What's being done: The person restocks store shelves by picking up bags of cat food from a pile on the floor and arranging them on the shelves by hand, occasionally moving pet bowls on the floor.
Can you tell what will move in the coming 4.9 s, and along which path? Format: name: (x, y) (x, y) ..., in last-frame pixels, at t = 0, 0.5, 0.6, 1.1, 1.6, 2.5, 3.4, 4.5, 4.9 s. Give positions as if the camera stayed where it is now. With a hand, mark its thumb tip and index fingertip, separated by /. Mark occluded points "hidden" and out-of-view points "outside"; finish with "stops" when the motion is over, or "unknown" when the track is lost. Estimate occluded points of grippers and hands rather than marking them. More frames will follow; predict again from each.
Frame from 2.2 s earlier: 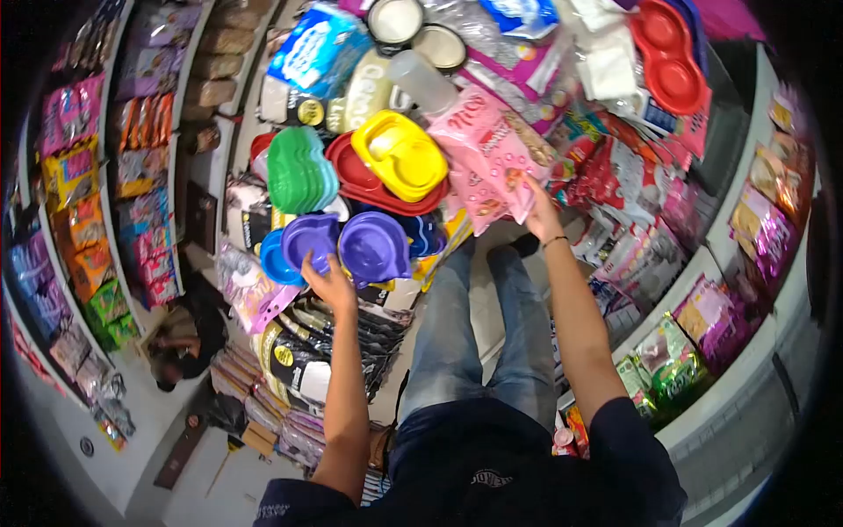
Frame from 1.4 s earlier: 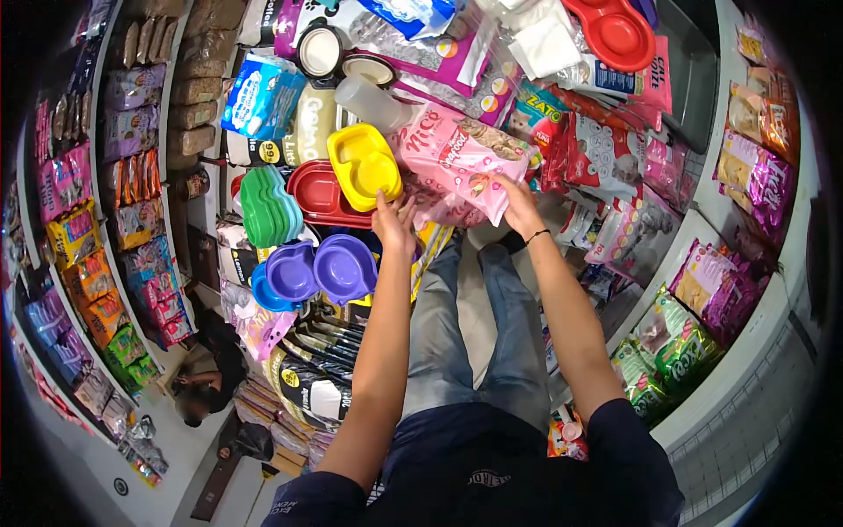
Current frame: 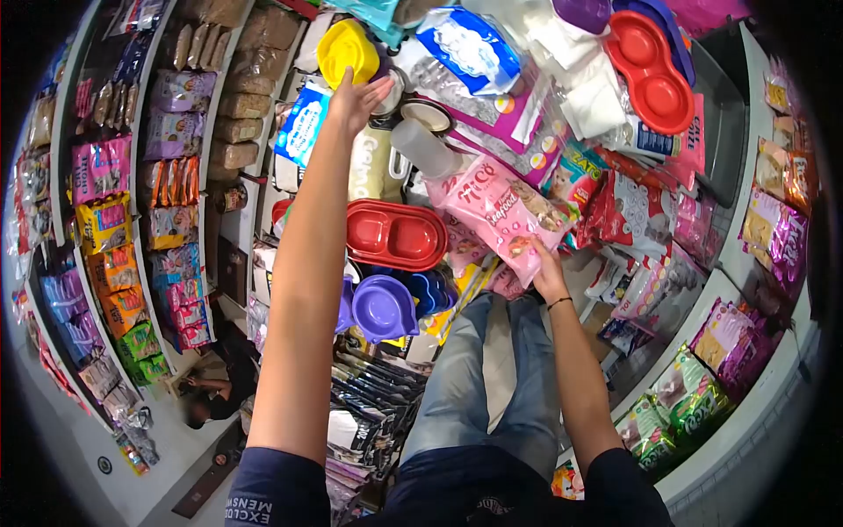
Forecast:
pink Nico cat food bag: (508, 215) (545, 252) (552, 271) (678, 354) hidden hidden hidden hidden hidden
left hand: (349, 69)/(375, 79) (499, 259)/(500, 258) (513, 272)/(525, 272) (634, 376)/(647, 331) unknown
right hand: (533, 240)/(533, 231) (562, 274)/(574, 256) (569, 303)/(583, 280) outside/(691, 481) unknown

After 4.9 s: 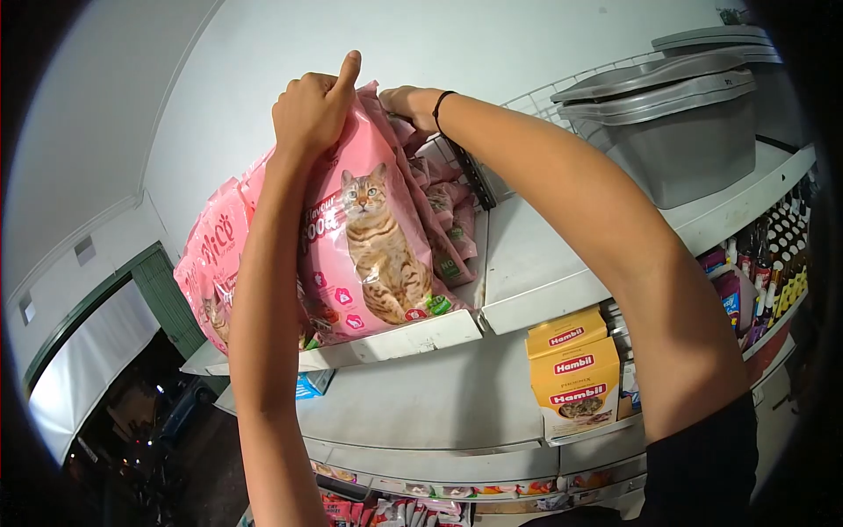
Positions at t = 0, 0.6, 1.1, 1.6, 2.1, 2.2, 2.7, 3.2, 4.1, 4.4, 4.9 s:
pink Nico cat food bag: hidden hidden hidden hidden outside outside outside outside outside outside (284, 504)
left hand: (356, 57)/(337, 108) (358, 60)/(340, 105) (290, 86)/(296, 99) (247, 432)/(236, 409) outside outside outside outside outside outside (243, 493)/(255, 498)
right hand: (370, 109)/(369, 120) (385, 138)/(390, 140) (363, 57)/(391, 70) (272, 451)/(266, 429) outside outside outside outside outside outside (313, 509)/(311, 491)

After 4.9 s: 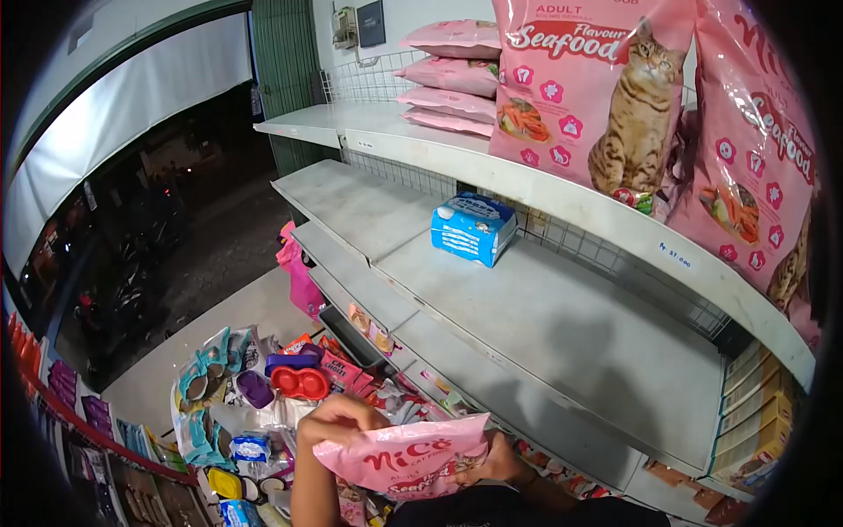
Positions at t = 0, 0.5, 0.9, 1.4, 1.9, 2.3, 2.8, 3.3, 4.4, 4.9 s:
pink Nico cat food bag: (411, 460) (397, 334) (350, 249) (362, 354) (351, 246) (343, 66) outside (483, 3) hidden hidden
left hand: (353, 442)/(366, 446) (393, 417)/(364, 361) (337, 341)/(298, 279) (362, 419)/(325, 380) (363, 345)/(346, 308) (336, 115)/(313, 58) (461, 5)/outside (473, 17)/outside (314, 339)/(309, 328) (358, 510)/(354, 513)
right hand: (451, 474)/(450, 434) (413, 401)/(434, 357) (366, 343)/(394, 298) (364, 410)/(387, 379) (348, 337)/(378, 288) (414, 166)/(418, 133) (419, 171)/(423, 133) (421, 169)/(427, 135) (324, 315)/(319, 303) (345, 475)/(346, 472)

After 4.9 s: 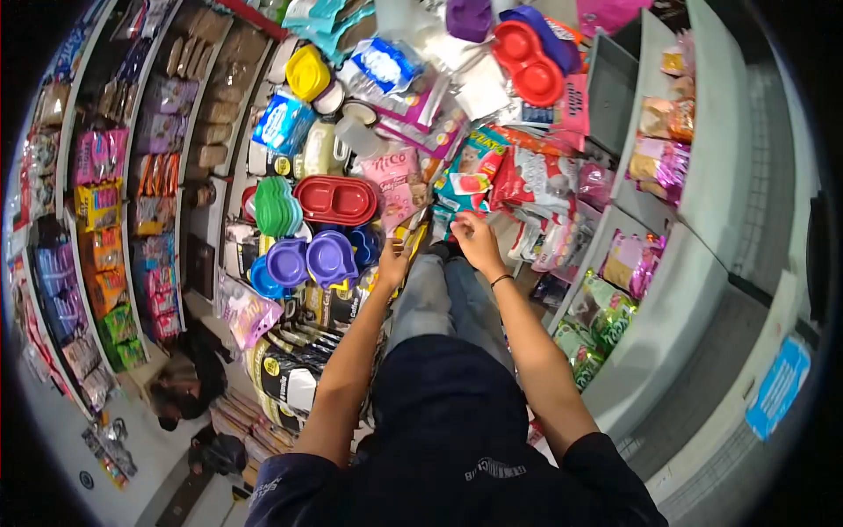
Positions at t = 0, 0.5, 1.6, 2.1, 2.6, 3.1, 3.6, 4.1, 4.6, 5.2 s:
pink Nico cat food bag: (396, 184) (394, 179) (411, 195) (441, 208) (518, 260) (599, 374) (680, 395) hidden hidden hidden
left hand: (410, 249)/(402, 242) (405, 218)/(382, 210) (391, 205)/(398, 210) (416, 209)/(444, 210) (485, 241)/(496, 216) (557, 328)/(573, 277) (595, 327)/(618, 252) unknown
right hand: (453, 227)/(457, 219) (407, 189)/(419, 179) (413, 191)/(419, 192) (445, 228)/(450, 233) (545, 332)/(552, 322) (656, 400)/(679, 393) unknown

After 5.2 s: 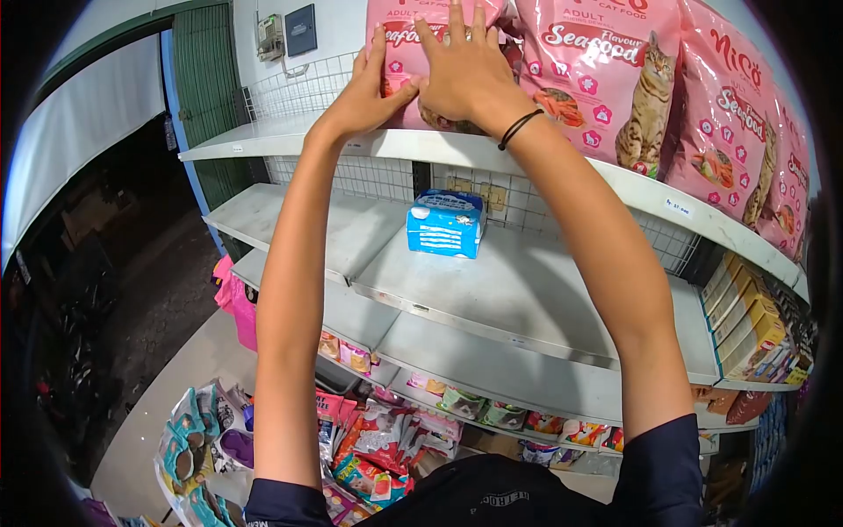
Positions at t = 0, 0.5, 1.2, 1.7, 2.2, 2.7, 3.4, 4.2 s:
pink Nico cat food bag: (435, 55) (434, 44) (435, 45) (438, 45) (436, 39) (431, 35) (434, 36) (402, 103)
left hand: (420, 86)/(377, 28) (424, 88)/(376, 35) (427, 119)/(400, 30) (432, 124)/(398, 35) (426, 114)/(395, 38) (404, 122)/(371, 54) (410, 83)/(391, 26) (345, 263)/(310, 235)
right hand: (418, 79)/(427, 16) (419, 67)/(428, 15) (422, 73)/(421, 18) (427, 72)/(422, 19) (413, 59)/(427, 15) (381, 81)/(405, 26) (412, 61)/(435, 22) (346, 292)/(345, 256)

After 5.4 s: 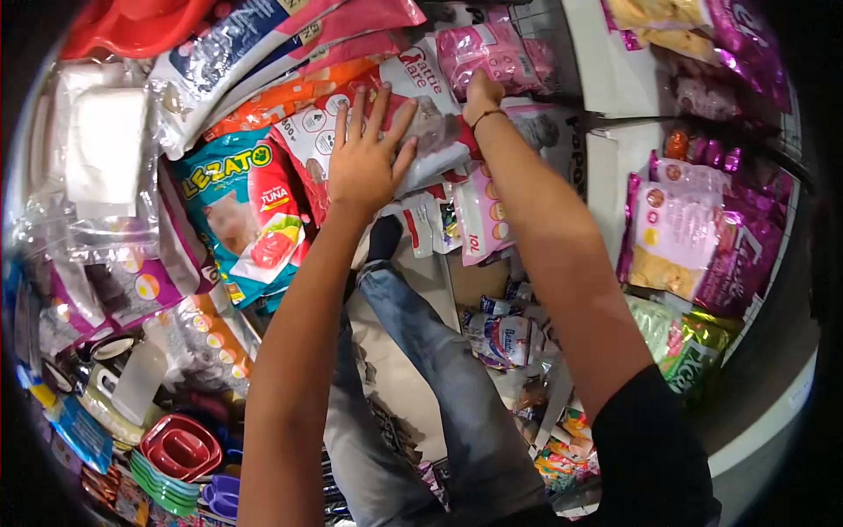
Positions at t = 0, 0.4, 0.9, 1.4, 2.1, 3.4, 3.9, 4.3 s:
pink Nico cat food bag: (485, 58) (490, 56) (479, 55) (433, 165) hidden hidden hidden hidden
left hand: (411, 138)/(414, 99) (409, 140)/(412, 102) (409, 138)/(413, 98) (375, 169)/(386, 164) unknown
right hand: (479, 68)/(479, 80) (458, 61)/(469, 79) (493, 58)/(503, 73) (495, 183)/(505, 176) outside unknown

